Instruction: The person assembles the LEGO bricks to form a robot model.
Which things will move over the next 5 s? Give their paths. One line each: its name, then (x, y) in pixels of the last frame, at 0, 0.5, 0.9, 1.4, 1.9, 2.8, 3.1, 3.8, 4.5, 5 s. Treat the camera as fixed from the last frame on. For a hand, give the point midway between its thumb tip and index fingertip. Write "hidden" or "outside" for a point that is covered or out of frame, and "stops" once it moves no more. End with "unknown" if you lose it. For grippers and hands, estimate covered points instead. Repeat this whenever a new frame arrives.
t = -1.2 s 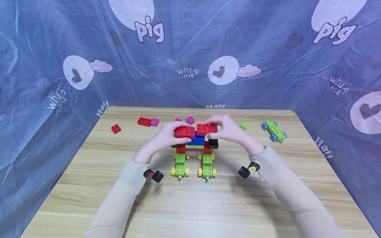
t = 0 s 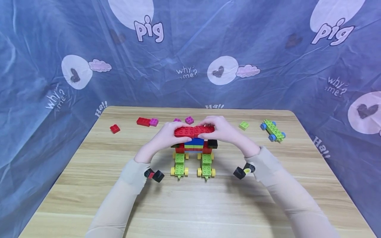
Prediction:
left hand: (195, 133) (195, 133) (195, 134) (195, 134) (195, 135) (195, 134) (193, 134) (180, 133) (154, 125) (150, 124)

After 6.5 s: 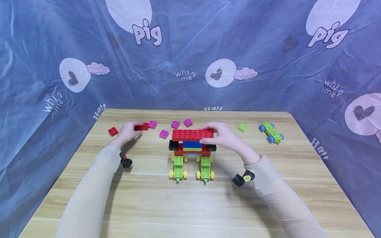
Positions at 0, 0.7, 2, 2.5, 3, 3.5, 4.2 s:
long red LEGO brick: (141, 127) (140, 129) (143, 126) (160, 118) (180, 122) (192, 127) (194, 129)
left hand: (145, 128) (144, 127) (146, 125) (166, 117) (186, 120) (196, 127) (193, 126)
right hand: (203, 136) (203, 136) (202, 136) (203, 133) (202, 125) (201, 127) (202, 130)

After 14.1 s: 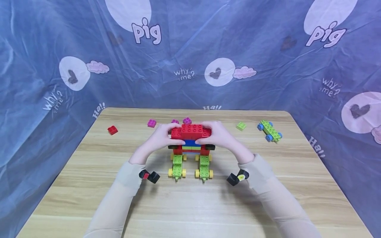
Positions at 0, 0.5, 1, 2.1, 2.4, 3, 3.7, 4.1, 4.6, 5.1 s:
multicolored wheeled LEGO robot model: (191, 151) (191, 151) (195, 151) (211, 151) stops
long red LEGO brick: (181, 134) (181, 134) (185, 134) (203, 134) stops
long red LEGO brick: (202, 134) (202, 134) (206, 133) (225, 133) stops
long red LEGO brick: (192, 129) (192, 129) (196, 129) (215, 128) stops
left hand: (188, 136) (188, 136) (192, 136) (210, 135) (211, 135) (211, 135) (211, 136) (196, 130) (165, 118) (153, 122)
right hand: (199, 135) (198, 135) (202, 135) (222, 135) (223, 135) (222, 132) (217, 131) stops

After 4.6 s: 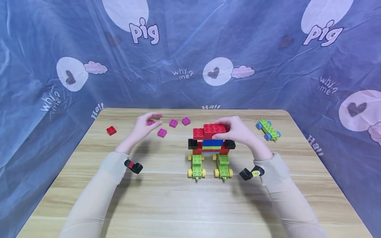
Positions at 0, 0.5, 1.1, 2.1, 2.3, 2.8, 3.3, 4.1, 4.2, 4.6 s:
small pink LEGO brick: (151, 123) (151, 123) (151, 123) (149, 126) (149, 127) (148, 129) (153, 124) (177, 122) (180, 122) (187, 124)
left hand: (164, 118) (151, 122) (149, 123) (153, 127) (152, 127) (152, 129) (157, 125) (183, 123) (187, 123) (195, 125)
right hand: (215, 131) (215, 131) (215, 131) (216, 131) (216, 131) (216, 131) (215, 131) (213, 131) (211, 130) (206, 129)

